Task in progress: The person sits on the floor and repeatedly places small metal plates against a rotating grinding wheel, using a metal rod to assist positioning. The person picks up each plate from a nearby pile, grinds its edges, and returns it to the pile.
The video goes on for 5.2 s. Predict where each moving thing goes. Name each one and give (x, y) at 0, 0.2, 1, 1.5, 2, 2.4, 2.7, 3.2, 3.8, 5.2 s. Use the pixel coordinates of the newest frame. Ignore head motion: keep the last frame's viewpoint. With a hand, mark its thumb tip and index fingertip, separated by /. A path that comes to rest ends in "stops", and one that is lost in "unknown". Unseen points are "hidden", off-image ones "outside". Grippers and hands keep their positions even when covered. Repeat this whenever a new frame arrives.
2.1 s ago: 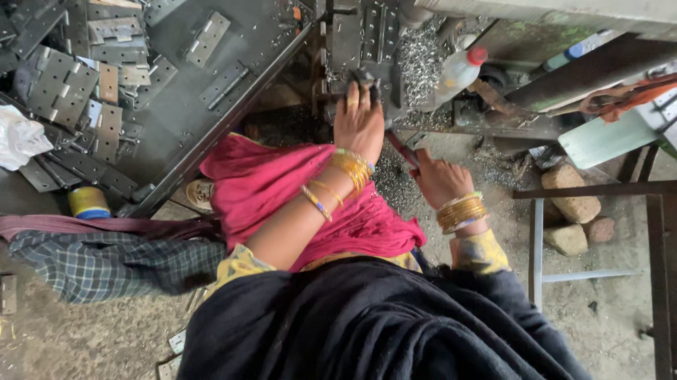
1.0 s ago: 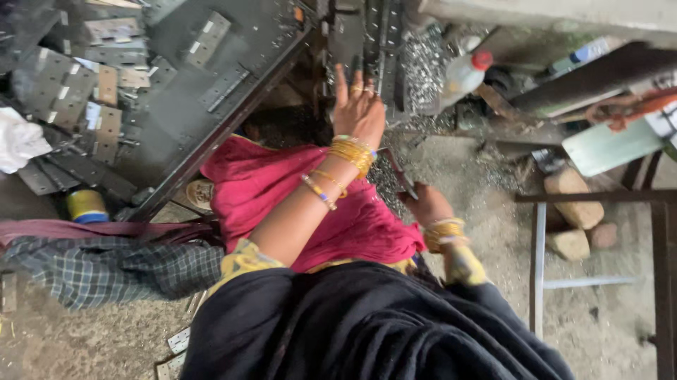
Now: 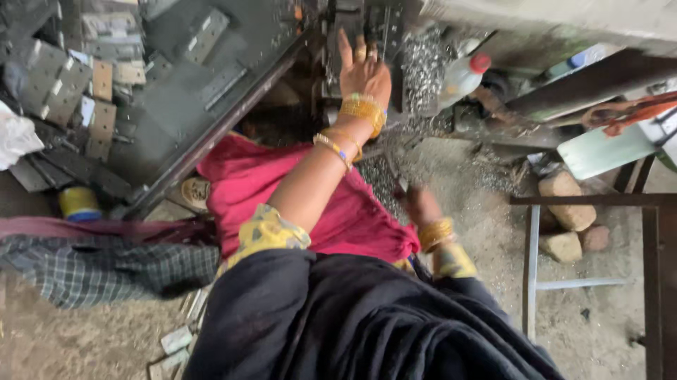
bent metal lever handle: (395, 172) (397, 168) (401, 162) (397, 177) (394, 176) (397, 179) (400, 174) (394, 173) (409, 188) (399, 170)
steel hinge plate: (384, 26) (385, 16) (381, 78) (377, 69) (377, 59) (380, 49) (380, 47) (383, 42) (393, 48) (385, 27)
left hand: (379, 70)/(373, 66) (380, 60)/(377, 48) (379, 102)/(375, 93) (373, 93)/(371, 76) (377, 92)/(374, 79) (376, 82)/(372, 66) (374, 85)/(371, 73) (377, 79)/(373, 65) (320, 70)/(315, 52) (378, 88)/(373, 80)
right hand: (400, 188)/(410, 187) (392, 191)/(404, 189) (402, 179)/(414, 166) (395, 194)/(405, 190) (393, 192)/(405, 194) (400, 188)/(413, 193) (400, 190)/(415, 196) (396, 188)/(408, 185) (419, 194)/(431, 182) (402, 183)/(416, 183)

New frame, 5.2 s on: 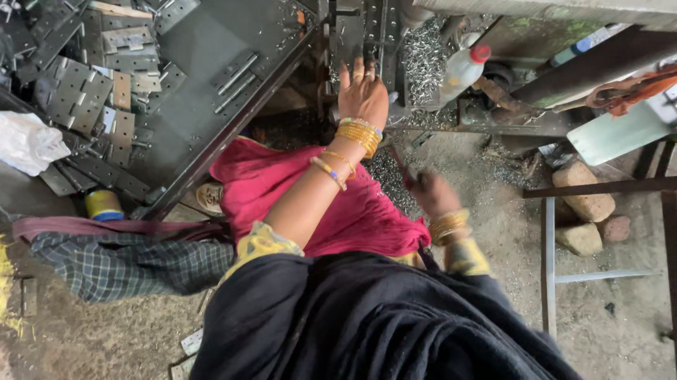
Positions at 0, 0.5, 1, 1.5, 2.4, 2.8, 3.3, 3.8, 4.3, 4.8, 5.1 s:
bent metal lever handle: (402, 167) (401, 172) (404, 170) (407, 157) (404, 162) (400, 168) (404, 158) (410, 153) (410, 146) (438, 131) (424, 132)
steel hinge plate: (381, 26) (381, 48) (383, 49) (378, 40) (378, 35) (376, 38) (383, 73) hidden hidden hidden hidden
steel hinge plate: (235, 73) (235, 73) (235, 73) (235, 73) (235, 73) (235, 73) (235, 73) (247, 67) (238, 64) (379, 121) (399, 102)
left hand: (376, 87)/(372, 79) (378, 94)/(375, 80) (374, 85)/(370, 72) (370, 79)/(364, 71) (365, 76)/(364, 66) (371, 89)/(362, 80) (396, 89)/(401, 86) (263, 80)/(238, 62) (252, 79)/(247, 59) (374, 128)/(375, 113) (378, 97)/(375, 80)
right hand: (406, 180)/(420, 179) (401, 188)/(415, 193) (397, 188)/(410, 191) (406, 180)/(425, 179) (408, 191)/(418, 190) (407, 191)/(417, 186) (420, 158)/(422, 150) (429, 162)/(433, 157) (419, 154)/(424, 145) (386, 144)/(390, 117) (422, 134)/(431, 95)

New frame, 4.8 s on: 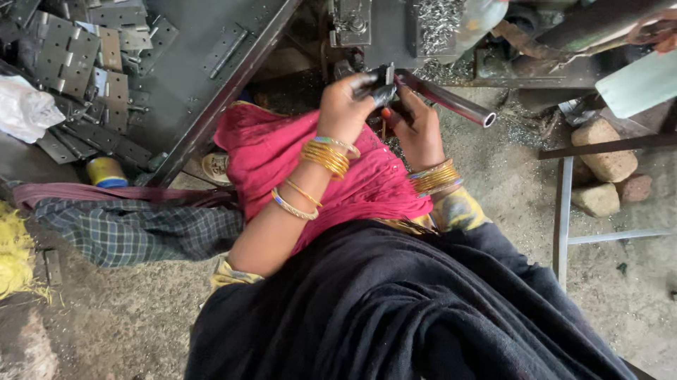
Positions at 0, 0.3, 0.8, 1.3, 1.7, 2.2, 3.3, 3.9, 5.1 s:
bent metal lever handle: (444, 98) (429, 99) (414, 119) (409, 128) (408, 134) (403, 145) (415, 110) (418, 132) (411, 150)
steel hinge plate: (381, 84) (395, 62) (387, 24) (388, 2) outside outside (390, 33) (390, 18) outside
left hand: (374, 95)/(375, 77) (379, 59)/(376, 39) (387, 67)/(379, 61) (384, 53)/(380, 43) (379, 33)/(376, 17) (385, 18)/(383, 5) (384, 77)/(378, 69) (384, 65)/(380, 52) (321, 34)/(318, 7)
right hand: (388, 113)/(391, 82) (427, 101)/(438, 56) (423, 146)/(436, 138) (418, 159)/(429, 157) (414, 161)/(425, 161) (408, 159)/(420, 157) (414, 136)/(437, 125) (423, 163)/(434, 163) (416, 160)/(428, 150)

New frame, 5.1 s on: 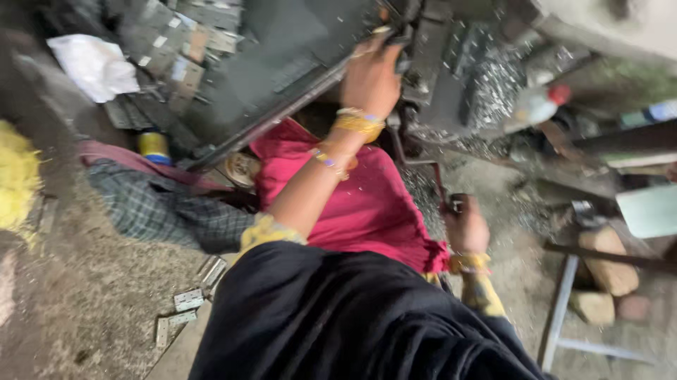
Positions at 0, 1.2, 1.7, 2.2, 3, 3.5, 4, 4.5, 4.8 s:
bent metal lever handle: (440, 188) (451, 158) (448, 161) (432, 183) (450, 173) (451, 169) (436, 180) stops
steel hinge plate: (297, 74) (463, 45) (462, 42) (460, 40) (455, 102) (460, 77) (456, 65) (461, 58) (460, 44)
left hand: (386, 65)/(389, 42) (438, 99)/(435, 91) (436, 93)/(434, 82) (439, 75)/(435, 66) (426, 120)/(433, 104) (449, 99)/(448, 89) (441, 90)/(438, 76) (447, 85)/(448, 69) (438, 80)/(440, 55)
right hand: (442, 199)/(456, 192) (460, 177)/(472, 170) (445, 195)/(455, 197) (431, 196)/(441, 198) (475, 174)/(485, 167) (467, 170)/(474, 165) (427, 198)/(440, 195) (431, 198)/(441, 200) (433, 199)/(446, 202)

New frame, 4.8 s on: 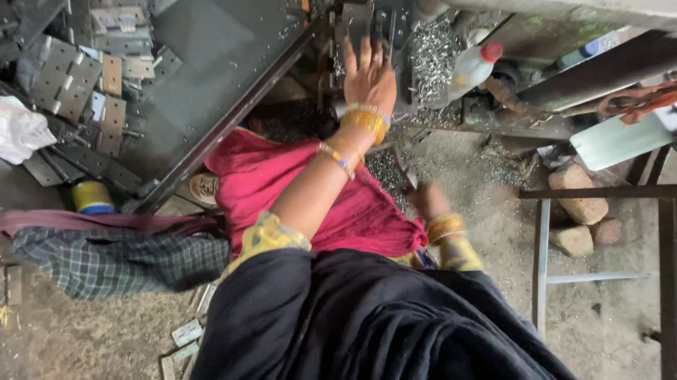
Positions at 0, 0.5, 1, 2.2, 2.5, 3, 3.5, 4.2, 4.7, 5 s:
bent metal lever handle: (405, 168) (399, 169) (400, 162) (410, 144) (408, 147) (412, 143) (408, 145) (418, 136) (432, 138) (428, 140)
steel hinge plate: (390, 34) (387, 24) (261, 86) hidden hidden hidden hidden hidden hidden hidden
steel hinge plate: hidden hidden hidden hidden hidden hidden hidden hidden (260, 47) (408, 57)
crumpled white rag: (22, 130) (22, 130) (22, 130) (22, 130) (22, 130) (34, 140) (40, 144) (144, 137) stops
folded steel hinge plate: hidden hidden hidden hidden (141, 117) (251, 49) stops
left hand: (384, 70)/(381, 45) (382, 69)/(378, 52) (284, 96)/(280, 86) (156, 123)/(112, 123) (154, 132)/(105, 137) (109, 125)/(68, 132) (84, 152)/(71, 153) (202, 80)/(195, 62) (246, 56)/(240, 33) (412, 73)/(412, 59)
right hand: (404, 186)/(418, 186) (395, 184)/(408, 185) (412, 170)/(422, 162) (435, 156)/(444, 154) (435, 156)/(445, 157) (441, 153)/(453, 155) (435, 158)/(448, 156) (440, 141)/(459, 135) (439, 151)/(460, 152) (436, 154)/(454, 150)

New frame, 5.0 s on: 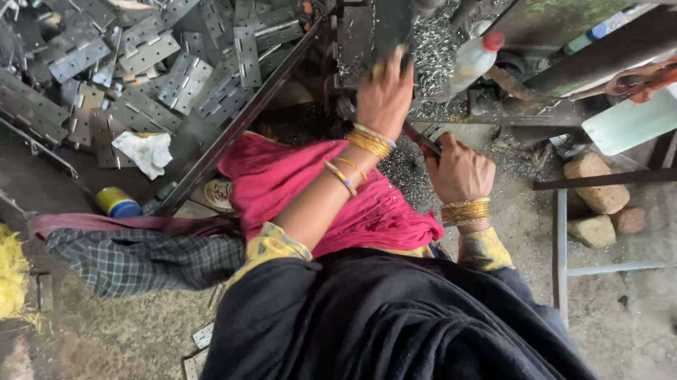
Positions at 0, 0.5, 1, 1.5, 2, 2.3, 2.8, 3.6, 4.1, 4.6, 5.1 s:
bent metal lever handle: (420, 139) (419, 136) (420, 140) (418, 159) (413, 167) (417, 163) (417, 152) (427, 136) (408, 164) (408, 164) (409, 154)
steel hinge plate: (396, 58) (400, 68) (395, 65) (395, 48) (395, 35) (394, 35) (398, 77) (402, 73) (384, 60) (388, 41) (382, 30)
left hand: (400, 74)/(399, 60) (381, 85)/(381, 73) (391, 94)/(385, 87) (389, 88)/(387, 77) (390, 72)/(384, 63) (387, 69)/(387, 48) (380, 106)/(382, 83) (390, 105)/(384, 102) (383, 84)/(381, 73) (381, 76)/(378, 72) (374, 66)/(370, 55)
right hand: (428, 153)/(447, 148) (428, 153)/(446, 149) (427, 166)/(445, 149) (424, 182)/(438, 186) (414, 188)/(427, 190) (418, 188)/(432, 192) (436, 158)/(449, 149) (438, 146)/(450, 130) (409, 182)/(423, 183) stops

